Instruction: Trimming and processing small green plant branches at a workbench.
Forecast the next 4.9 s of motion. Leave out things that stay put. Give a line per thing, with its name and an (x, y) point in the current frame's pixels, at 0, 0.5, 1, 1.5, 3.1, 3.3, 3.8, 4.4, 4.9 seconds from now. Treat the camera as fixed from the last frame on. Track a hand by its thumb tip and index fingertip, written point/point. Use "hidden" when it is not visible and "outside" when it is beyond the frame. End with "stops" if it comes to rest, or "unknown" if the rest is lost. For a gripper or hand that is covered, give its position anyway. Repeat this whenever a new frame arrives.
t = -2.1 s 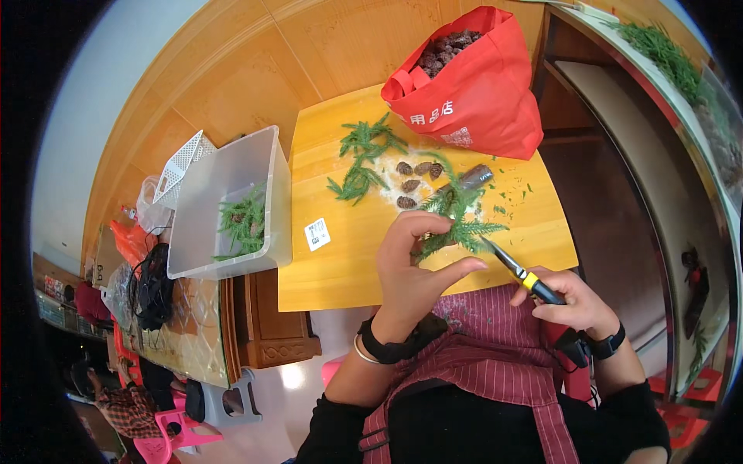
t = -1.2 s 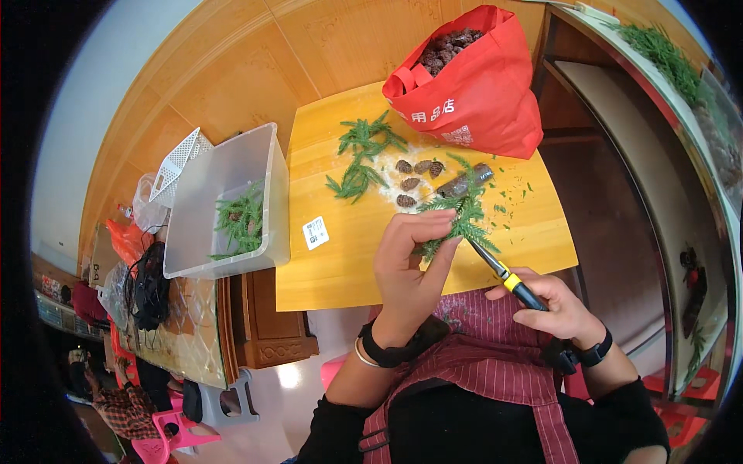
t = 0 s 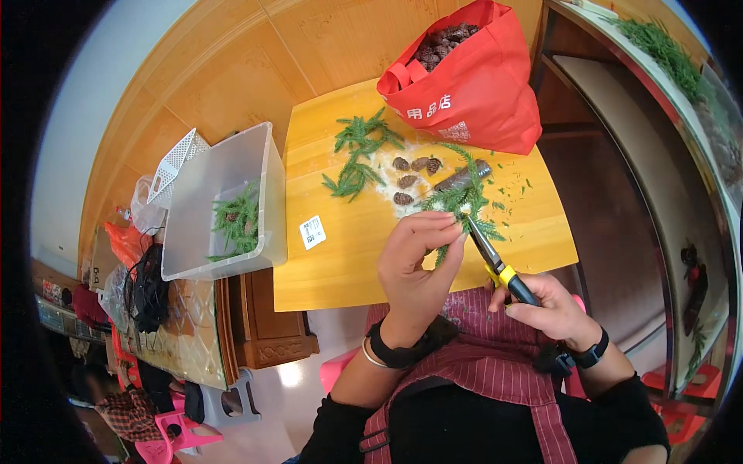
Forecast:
green pine sprig: (464, 205) (468, 205) (480, 218) (482, 222) (479, 230) (475, 230) (466, 265) (434, 224) (401, 219)
yellow and black pliers: (503, 271) (505, 272) (506, 270) (505, 268) (506, 264) (503, 265) (508, 288) (522, 248) (546, 247)
left hand: (457, 239)/(456, 231) (459, 239)/(457, 230) (460, 235)/(456, 227) (462, 233)/(457, 225) (452, 232)/(452, 226) (442, 228)/(447, 222) (449, 255)/(465, 218) (417, 237)/(417, 219) (398, 227)/(394, 198)
right hand: (507, 312)/(493, 304) (507, 310)/(507, 306) (508, 306)/(506, 301) (507, 303)/(498, 295) (513, 291)/(517, 288) (514, 292)/(519, 292) (537, 310)/(518, 329) (538, 292)/(535, 286) (552, 292)/(547, 289)

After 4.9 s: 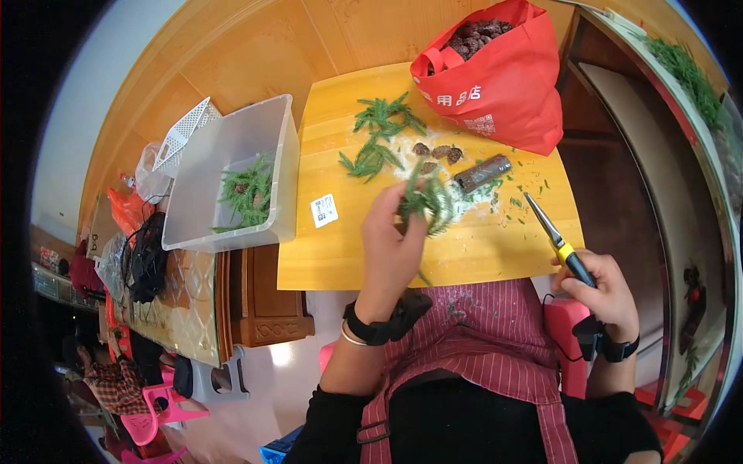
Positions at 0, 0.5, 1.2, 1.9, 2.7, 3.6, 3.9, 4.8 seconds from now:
green pine sprig: (423, 204) (457, 210) (458, 213) (454, 222) (451, 225) (438, 220) (442, 221) (459, 240)
yellow and black pliers: (562, 247) (514, 252) (504, 250) (480, 238) (474, 237) (559, 210) (546, 214) (545, 210)
left hand: (419, 212)/(418, 182) (452, 226)/(454, 206) (455, 231)/(447, 217) (450, 228)/(445, 220) (444, 233)/(441, 228) (420, 223)/(416, 201) (427, 226)/(427, 208) (448, 231)/(447, 222)
right hand: (565, 293)/(559, 289) (524, 294)/(517, 288) (515, 291)/(508, 284) (489, 273)/(489, 280) (483, 271)/(495, 277) (558, 236)/(571, 235) (549, 240)/(559, 230) (477, 226)/(466, 194)

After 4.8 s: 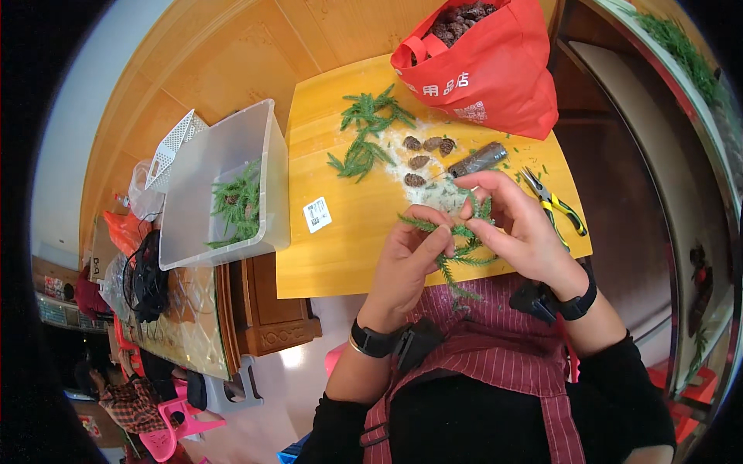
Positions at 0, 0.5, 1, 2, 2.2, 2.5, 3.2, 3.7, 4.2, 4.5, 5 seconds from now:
green pine sprig: (457, 238) (441, 238) (437, 241) (407, 195) stops
small brown pine cone: (414, 180) (414, 180) (414, 180) (414, 180) (414, 180) (418, 184) (430, 197) (441, 214) (445, 219) (442, 221) (444, 231)
short thin wire: hidden hidden hidden hidden hidden (438, 145) (471, 190) (473, 204) (470, 209) (468, 209) (464, 215)
left hand: (445, 230)/(443, 221) (435, 229)/(432, 223) (433, 232)/(432, 230) (390, 222)/(366, 206) (405, 196)/(398, 173) (415, 187)/(417, 178) (437, 215)/(423, 178) (457, 234)/(439, 194) (422, 216)/(439, 196) (419, 224)/(443, 199) (419, 228)/(446, 207)
right hand: (475, 224)/(462, 190) (465, 249)/(453, 220) (463, 263)/(449, 221) (443, 175)/(437, 170) (425, 163)/(422, 159) (445, 120)/(442, 118) (507, 181)/(512, 175) (484, 206)/(490, 199) (480, 209)/(487, 202) (474, 211)/(485, 205) (468, 220)/(478, 213)

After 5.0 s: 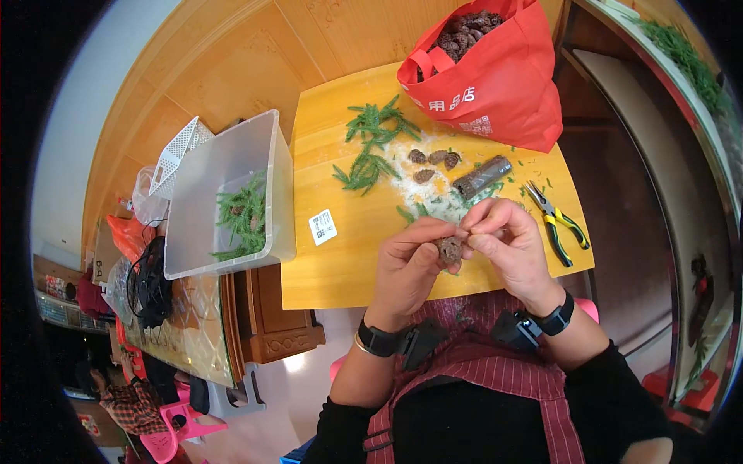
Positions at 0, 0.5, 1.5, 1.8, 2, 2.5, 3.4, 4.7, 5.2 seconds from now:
small brown pine cone: (449, 251) (455, 263) (460, 286) (458, 273) (454, 272) (463, 271) (461, 269) (466, 264) (464, 262)
short thin wire: (469, 235) (465, 243) (460, 249) (458, 250) (455, 250) (467, 251) (468, 245) (475, 237) (481, 251)
left hand: (426, 248)/(452, 227) (435, 257)/(454, 247) (455, 270)/(469, 273) (455, 276)/(463, 263) (450, 272)/(459, 256) (456, 267)/(468, 255) (454, 264)/(469, 252) (462, 267)/(469, 246) (462, 265)/(467, 245)
right hand: (473, 240)/(483, 233) (476, 240)/(478, 231) (470, 290)/(446, 260) (460, 277)/(456, 259) (470, 275)/(454, 251) (477, 244)/(477, 245) (480, 246)/(468, 238) (480, 246)/(469, 243) (487, 238)/(484, 235)

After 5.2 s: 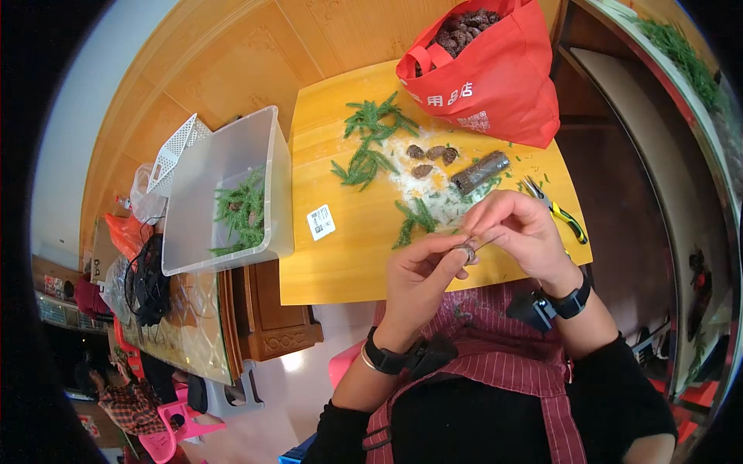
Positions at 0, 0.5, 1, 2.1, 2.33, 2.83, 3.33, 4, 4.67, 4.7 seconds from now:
yellow and black pliers: (551, 209) (551, 209) (551, 209) (551, 209) (551, 209) (551, 209) (551, 209) (550, 210) (541, 248) (541, 249)
short thin wire: (479, 242) (481, 237) (487, 237) (490, 226) (494, 227) (493, 234) (480, 234) (489, 229) (461, 233) (461, 233)
left hand: (460, 256)/(466, 236) (462, 257)/(468, 239) (467, 260)/(474, 241) (468, 257)/(466, 236) (470, 260)/(470, 239) (471, 263)/(473, 243) (472, 262)/(471, 241) (463, 258)/(460, 232) (459, 261)/(451, 234) (460, 262)/(452, 235)
right hand: (485, 229)/(483, 226) (492, 225)/(482, 223) (491, 250)/(480, 233) (494, 250)/(496, 240) (494, 254)/(497, 242) (493, 259)/(493, 240) (491, 255)/(496, 241) (559, 231)/(562, 203) (555, 282)/(567, 271) (556, 283)/(567, 270)

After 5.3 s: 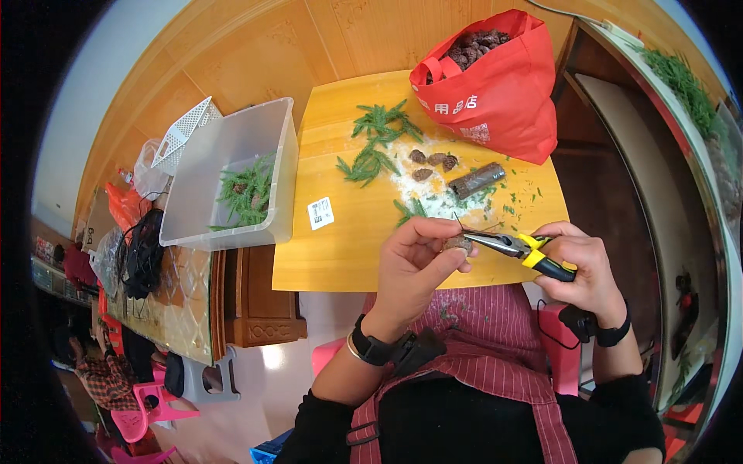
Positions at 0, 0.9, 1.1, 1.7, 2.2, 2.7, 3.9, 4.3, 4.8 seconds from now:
green pine sprig: (410, 211) (410, 211) (410, 211) (410, 211) (410, 211) (410, 211) (411, 222) (429, 210) (431, 215)
yellow and black pliers: (527, 249) (529, 249) (526, 248) (526, 248) (528, 247) (539, 237) (526, 212) stops
small brown pine cone: (459, 245) (461, 237) (463, 230) (462, 227) (454, 227) (437, 218) (491, 222) (490, 229) (472, 246)
short thin wire: (463, 230) (467, 218) (469, 215) (468, 212) (466, 209) (449, 200) (486, 206) (487, 210) hidden
left hand: (458, 255)/(452, 232) (448, 236)/(454, 221) (454, 237)/(454, 220) (456, 241)/(454, 223) (457, 239)/(449, 221) (449, 232)/(432, 208) (421, 248)/(413, 226) (430, 238)/(421, 203) (427, 222)/(428, 208)
right hand: (537, 281)/(547, 267) (535, 272)/(555, 271) (533, 272)/(552, 271) (535, 273)/(550, 271) (536, 271)/(553, 270) (550, 266)/(556, 260) (489, 229)/(487, 213) (489, 235)/(486, 216) (475, 254)/(472, 234)

